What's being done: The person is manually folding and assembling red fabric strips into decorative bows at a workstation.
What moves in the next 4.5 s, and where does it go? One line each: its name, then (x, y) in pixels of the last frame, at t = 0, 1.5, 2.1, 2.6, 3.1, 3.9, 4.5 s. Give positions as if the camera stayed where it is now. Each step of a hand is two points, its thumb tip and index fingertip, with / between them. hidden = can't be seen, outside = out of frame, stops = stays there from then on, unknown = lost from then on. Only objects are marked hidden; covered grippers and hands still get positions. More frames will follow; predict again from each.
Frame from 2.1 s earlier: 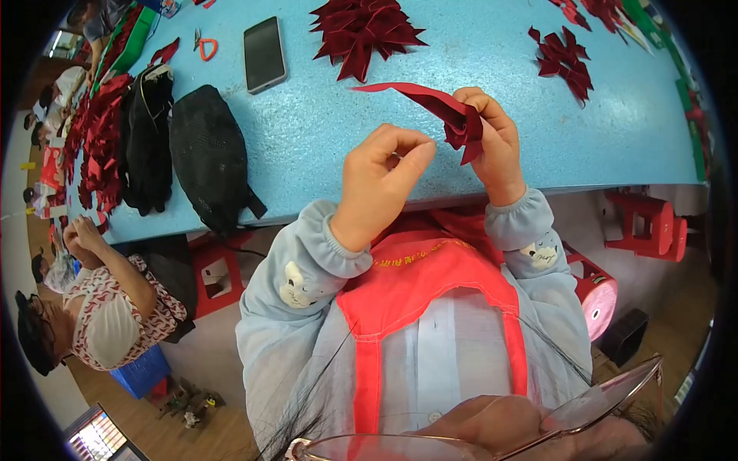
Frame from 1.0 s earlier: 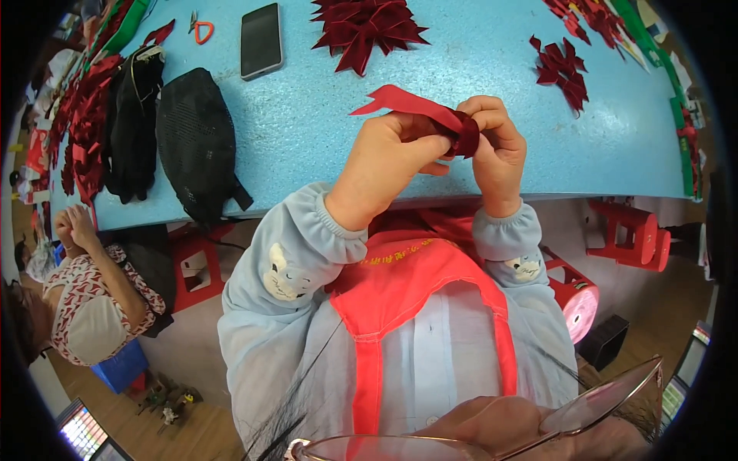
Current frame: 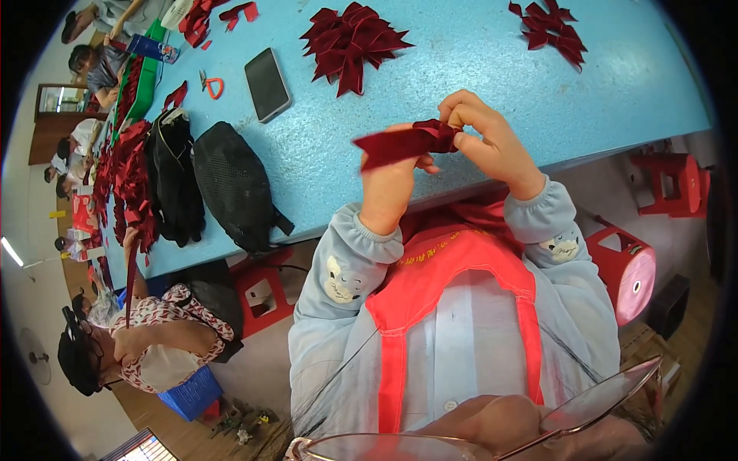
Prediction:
dark red velvet ribbon bow: (434, 136) (434, 124) (437, 136) (450, 140) (453, 139) (437, 130) (434, 127)
left hand: (422, 138)/(427, 131) (419, 134)/(419, 128) (427, 146)/(425, 131) (428, 145)/(428, 137) (433, 149)/(428, 142) (424, 139)/(414, 130) (407, 127)/(401, 124)
right hand: (458, 139)/(457, 133) (458, 120)/(452, 113) (461, 139)/(460, 127) (467, 134)/(467, 129) (472, 142)/(472, 133) (459, 128)/(465, 114) (463, 125)/(462, 111)

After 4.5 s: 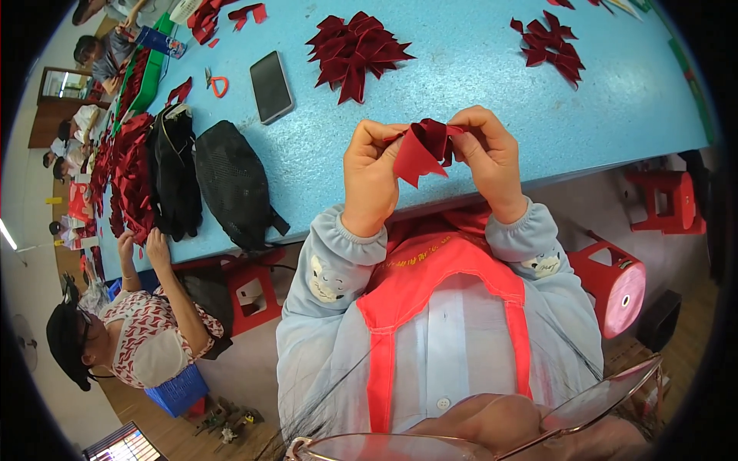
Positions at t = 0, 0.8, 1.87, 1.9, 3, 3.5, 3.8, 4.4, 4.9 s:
dark red velvet ribbon bow: (429, 139) (422, 134) (430, 136) (429, 137) (424, 123) (428, 136) (432, 136) (419, 144) (422, 145)
left hand: (404, 138)/(398, 135) (412, 135)/(410, 128) (416, 126)/(413, 123) (416, 127)/(412, 124) (426, 139)/(417, 124) (423, 137)/(428, 150) (429, 142)/(422, 145) (433, 147)/(425, 132) (425, 143)/(421, 129)
right hand: (457, 138)/(456, 125) (439, 146)/(438, 134) (457, 131)/(453, 121) (459, 130)/(456, 121) (456, 122)/(451, 114) (454, 131)/(451, 123) (457, 127)/(453, 121) (446, 129)/(444, 125) (447, 125)/(447, 117)

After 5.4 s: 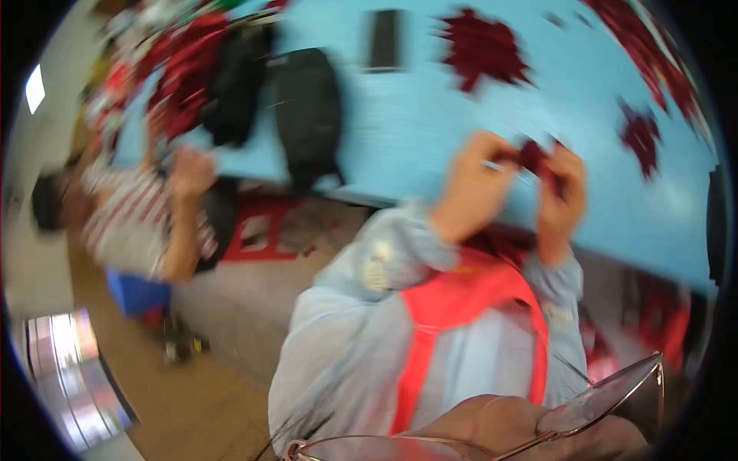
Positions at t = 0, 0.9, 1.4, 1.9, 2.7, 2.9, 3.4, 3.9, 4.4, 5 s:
dark red velvet ribbon bow: (530, 156) (529, 157) (527, 169) (534, 162) (536, 169) (540, 170) (537, 154) (552, 171) (541, 180) (561, 189)
left hand: (519, 166)/(516, 154) (519, 142)/(524, 142) (516, 144)/(520, 149) (514, 146)/(518, 147) (525, 154)/(528, 157) (528, 157)/(530, 159) (522, 150)/(530, 147) (545, 162)/(549, 157) (542, 161)/(547, 162) (540, 174)/(541, 159)
right hand: (547, 168)/(553, 165) (558, 164)/(554, 158) (554, 169)/(545, 172) (560, 181)/(564, 163) (553, 180)/(556, 164) (558, 177)/(558, 163) (581, 168)/(581, 157) (568, 174)/(564, 171) (558, 174)/(557, 168) (581, 188)/(586, 178)

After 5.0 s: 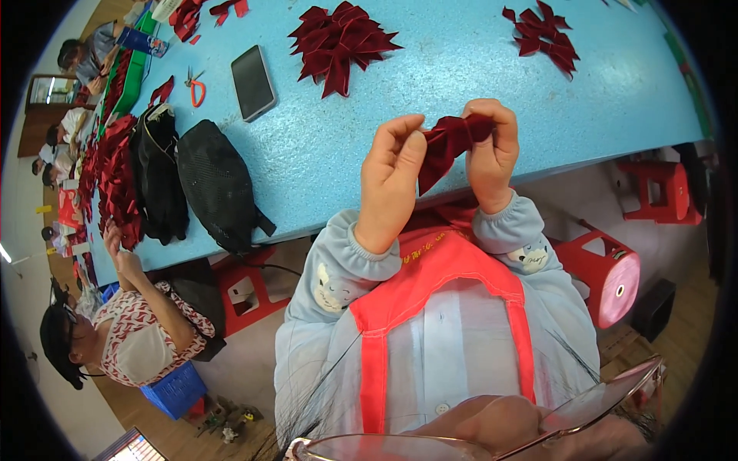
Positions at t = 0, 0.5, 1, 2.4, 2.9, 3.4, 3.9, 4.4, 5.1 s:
dark red velvet ribbon bow: (453, 136) (460, 97) (441, 106) (449, 120) (446, 124) (451, 113) (447, 116) stops
left hand: (420, 136)/(418, 119) (429, 139)/(424, 124) (421, 126)/(415, 120) (420, 121)/(426, 108) (415, 122)/(420, 102) (433, 123)/(430, 104) (426, 122)/(425, 107) (404, 112)/(416, 105) (418, 129)/(420, 120)
right hand: (476, 123)/(475, 110) (481, 103)/(490, 93) (452, 115)/(471, 107) (460, 126)/(482, 117) (463, 126)/(478, 118) (460, 118)/(473, 102) (458, 122)/(475, 108) (456, 125)/(473, 107) (454, 127)/(467, 109)

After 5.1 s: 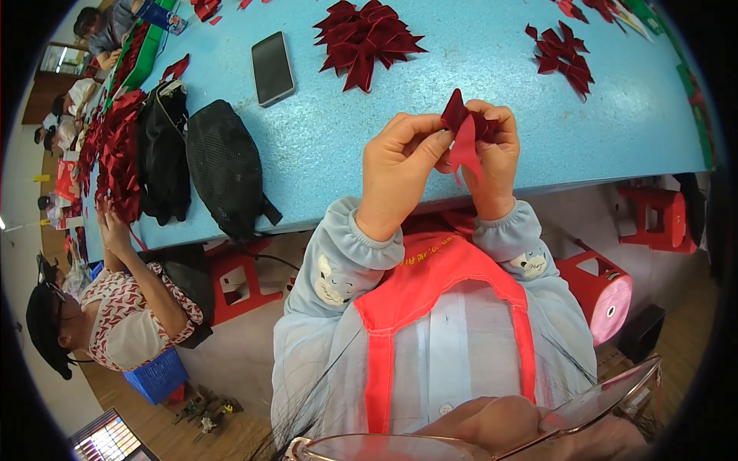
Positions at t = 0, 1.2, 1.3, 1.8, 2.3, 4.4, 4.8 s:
dark red velvet ribbon bow: (468, 126) (465, 133) (465, 133) (473, 128) (467, 132) (452, 142) (455, 146)
left hand: (444, 132)/(445, 124) (451, 135)/(450, 128) (451, 135)/(449, 128) (434, 131)/(434, 130) (428, 129)/(422, 112) (428, 117)/(435, 114) (446, 123)/(447, 118)
right hand: (475, 135)/(490, 118) (471, 133)/(471, 120) (469, 131)/(474, 118) (481, 141)/(494, 120) (474, 141)/(492, 126) (460, 141)/(473, 142) (465, 137)/(475, 136)

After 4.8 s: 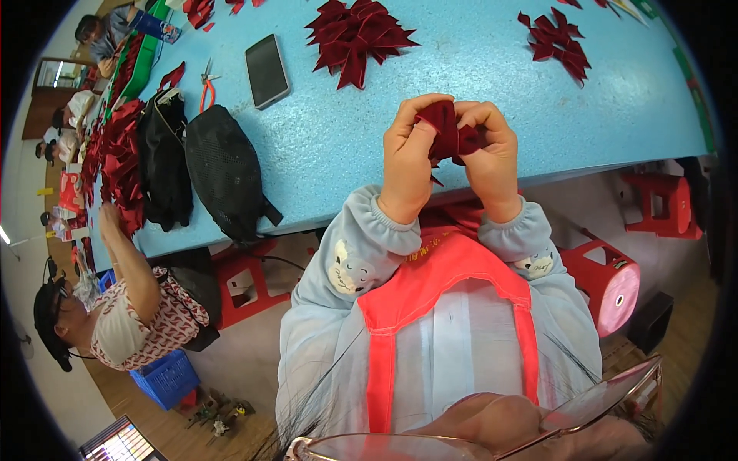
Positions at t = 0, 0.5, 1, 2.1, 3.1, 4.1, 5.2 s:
dark red velvet ribbon bow: (449, 137) (455, 128) (452, 118) (466, 107) (473, 109) (482, 117) (472, 114)
left hand: (438, 115)/(439, 110) (436, 114)/(435, 101) (442, 104)/(451, 93) (443, 87)/(458, 94) (459, 94)/(469, 92) (463, 90)/(470, 85) (456, 90)/(463, 89)
right hand: (459, 128)/(468, 126) (477, 119)/(475, 113) (478, 101)/(473, 90) (487, 98)/(485, 80) (496, 104)/(485, 83) (507, 103)/(505, 102) (496, 107)/(487, 105)

